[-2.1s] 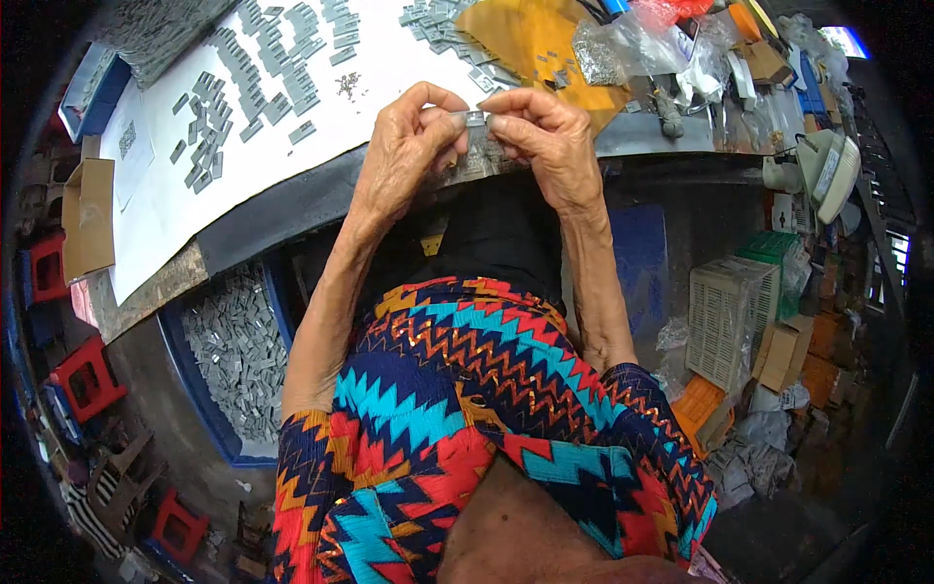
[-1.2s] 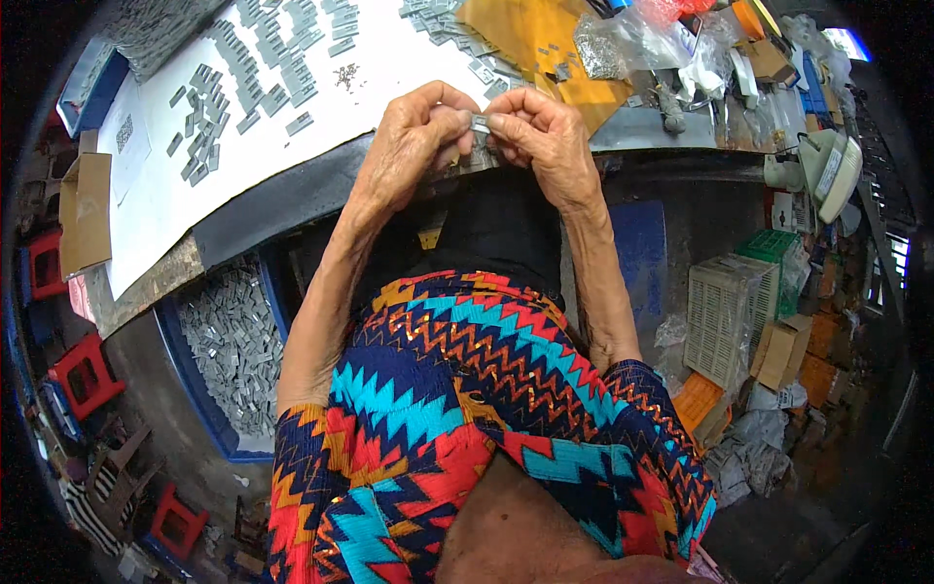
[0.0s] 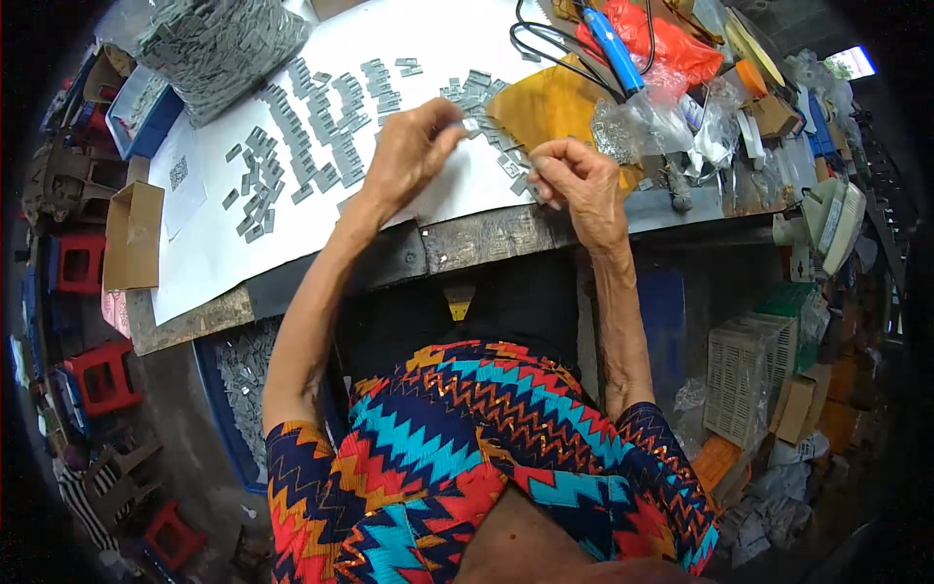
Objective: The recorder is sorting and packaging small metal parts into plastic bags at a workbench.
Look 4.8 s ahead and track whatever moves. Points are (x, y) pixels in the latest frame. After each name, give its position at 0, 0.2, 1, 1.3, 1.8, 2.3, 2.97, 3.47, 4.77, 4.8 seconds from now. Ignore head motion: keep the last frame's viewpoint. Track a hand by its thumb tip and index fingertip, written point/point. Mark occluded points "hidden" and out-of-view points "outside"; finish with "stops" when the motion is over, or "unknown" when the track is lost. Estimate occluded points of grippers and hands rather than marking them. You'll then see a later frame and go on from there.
small grey rectangular plate: (470, 127) (428, 85) (408, 69) stops
small grey rectangular plate: hidden hidden hidden hidden hidden hidden (493, 69) (515, 180) (494, 212) (494, 213)
left hand: (462, 135)/(457, 120) (427, 89)/(421, 83) (406, 75)/(400, 67) (405, 78)/(400, 64) (432, 88)/(431, 75) (469, 68)/(474, 61) (483, 68)/(484, 69) (507, 180)/(519, 163) (483, 211)/(493, 200) (484, 211)/(493, 200)
right hand: (542, 159)/(533, 161) (565, 158)/(557, 158) (581, 134)/(582, 131) (578, 135)/(580, 134) (575, 132)/(580, 129) (577, 136)/(576, 131) (578, 140)/(577, 141) (532, 178)/(530, 177) (505, 225)/(506, 220) (504, 226)/(506, 221)

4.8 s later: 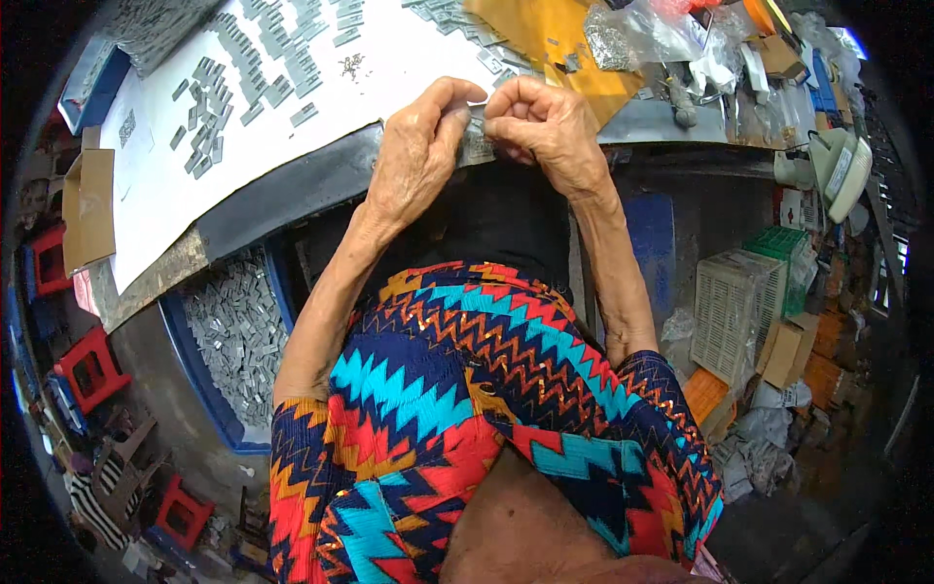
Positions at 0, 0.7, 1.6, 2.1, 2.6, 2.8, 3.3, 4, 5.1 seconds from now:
small grey rectangular plate: (476, 111) (478, 125) (497, 109) outside outside outside hidden hidden outside
left hand: (463, 108)/(475, 97) (470, 115)/(477, 105) (482, 122)/(484, 104) (409, 1)/outside outside outside outside outside (463, 66)/(465, 53)
right hand: (488, 126)/(491, 121) (492, 123)/(488, 123) (506, 107)/(505, 111) (546, 60)/(536, 61) (584, 39)/(576, 42) (582, 36)/(576, 39) (580, 40)/(578, 42) (562, 43)/(562, 43) (568, 32)/(567, 31)

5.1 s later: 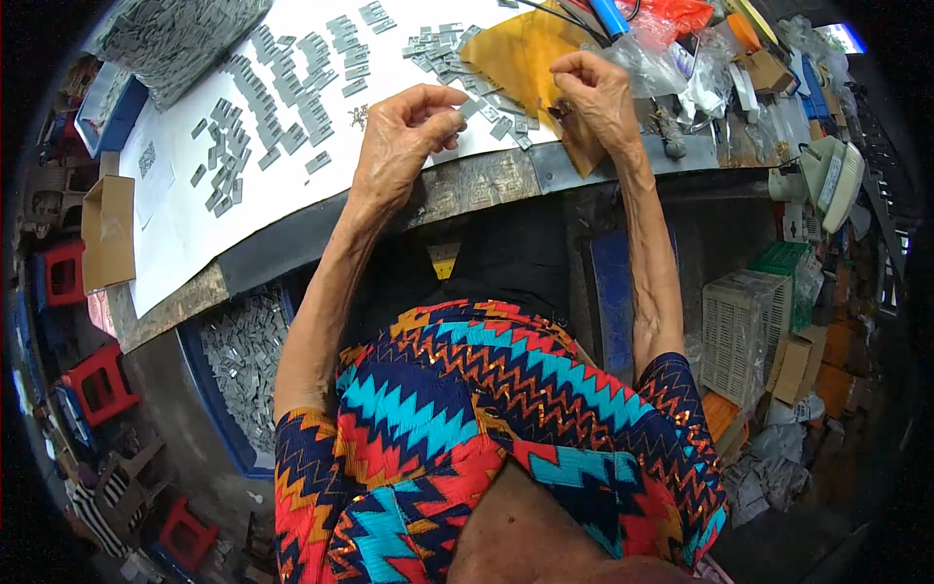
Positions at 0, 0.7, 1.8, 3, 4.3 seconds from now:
small grey rectangular plate: (467, 108) (472, 127) (473, 148) (466, 155) (469, 148)
left hand: (461, 117)/(462, 103) (474, 134)/(483, 118) (462, 139)/(464, 143) (453, 149)/(461, 153) (466, 157)/(460, 142)
right hand: (557, 74)/(557, 73) (499, 123)/(497, 120) (488, 143)/(489, 143) (480, 145)/(480, 147) (480, 146)/(477, 141)

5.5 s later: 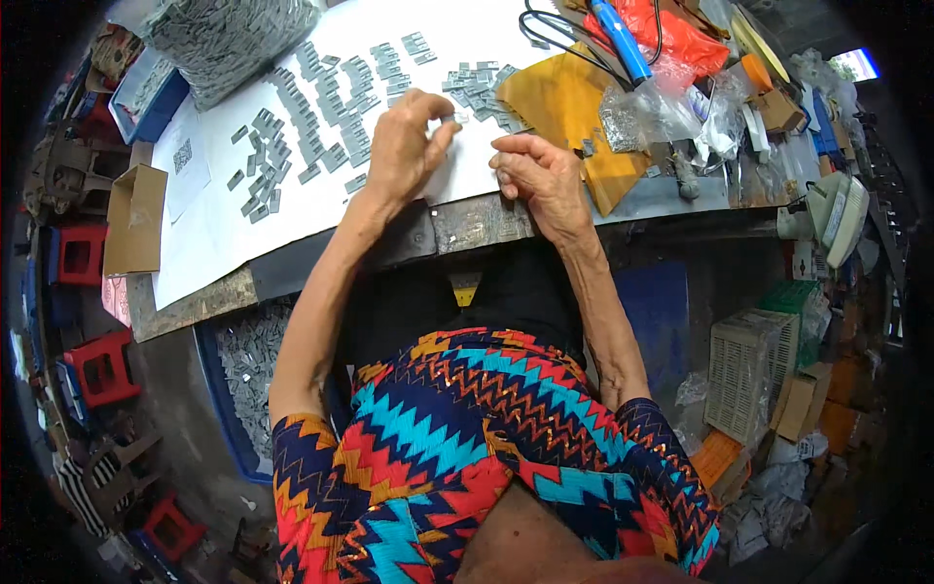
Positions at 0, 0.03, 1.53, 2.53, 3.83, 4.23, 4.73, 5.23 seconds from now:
small grey rectangular plate: (458, 120) (452, 110) hidden (428, 60) (428, 60) (428, 60) hidden hidden
small grey rectangular plate: hidden hidden hidden (457, 120) (495, 172) (500, 177) stops
left hand: (454, 127)/(448, 111) (449, 116)/(442, 102) (445, 87)/(445, 82) (451, 128)/(452, 111) (489, 180)/(491, 169) (498, 185)/(502, 172) (496, 190)/(503, 174) (486, 190)/(499, 178)
right hand: (503, 156)/(495, 149) (505, 156)/(498, 149) (599, 142)/(590, 136) (599, 123)/(605, 122) (593, 122)/(588, 124) (563, 139)/(560, 140) (532, 158)/(530, 155) (515, 177)/(516, 168)

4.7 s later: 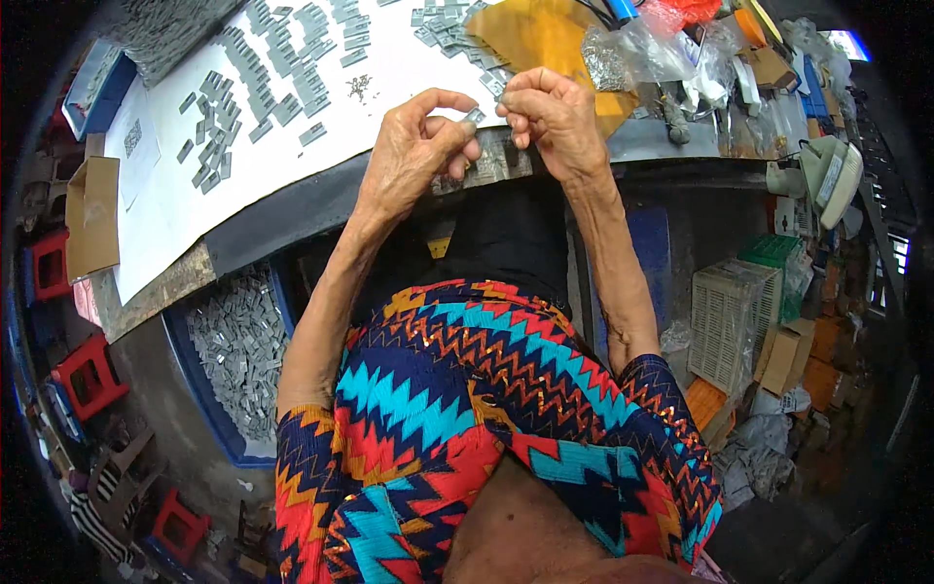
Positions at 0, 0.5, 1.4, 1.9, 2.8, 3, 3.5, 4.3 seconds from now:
small grey rectangular plate: (473, 117) (473, 120) (474, 121) (474, 124) (467, 125) (446, 111) (394, 17) hidden
left hand: (470, 128)/(477, 111) (458, 129)/(473, 116) (461, 122)/(471, 109) (467, 128)/(469, 114) (465, 137)/(461, 115) (442, 118)/(438, 97) (392, 20)/(380, 16) (406, 10)/(393, 7)
right hand: (510, 93)/(508, 91) (491, 113)/(492, 104) (489, 120)/(491, 113) (489, 121)/(486, 120) (481, 119)/(479, 119) (465, 100)/(461, 104) (496, 106)/(486, 98) (516, 127)/(506, 114)

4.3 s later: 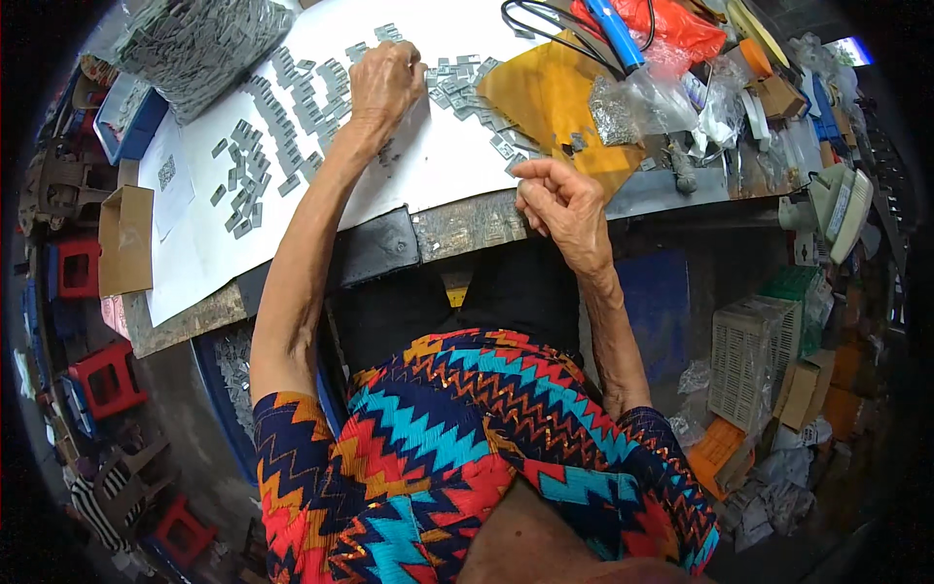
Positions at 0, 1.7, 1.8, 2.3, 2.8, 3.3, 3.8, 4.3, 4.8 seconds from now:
small grey rectangular plate: hidden (451, 151) (454, 157) (474, 175) (483, 186) (485, 193) (474, 189) (485, 191) (493, 204)
left hand: (422, 66)/(410, 62) (440, 156)/(431, 153) (447, 164)/(437, 162) (466, 178)/(467, 172) (473, 190)/(476, 182) (478, 198)/(482, 185) (467, 197)/(473, 183) (466, 201)/(472, 193) (467, 213)/(482, 206)
right hand: (524, 188)/(516, 175) (594, 122)/(600, 124) (600, 122)/(607, 123) (600, 121)/(596, 136) (590, 125)/(591, 127) (569, 137)/(565, 123) (518, 168)/(515, 165) (502, 187)/(502, 184) (503, 204)/(505, 199)

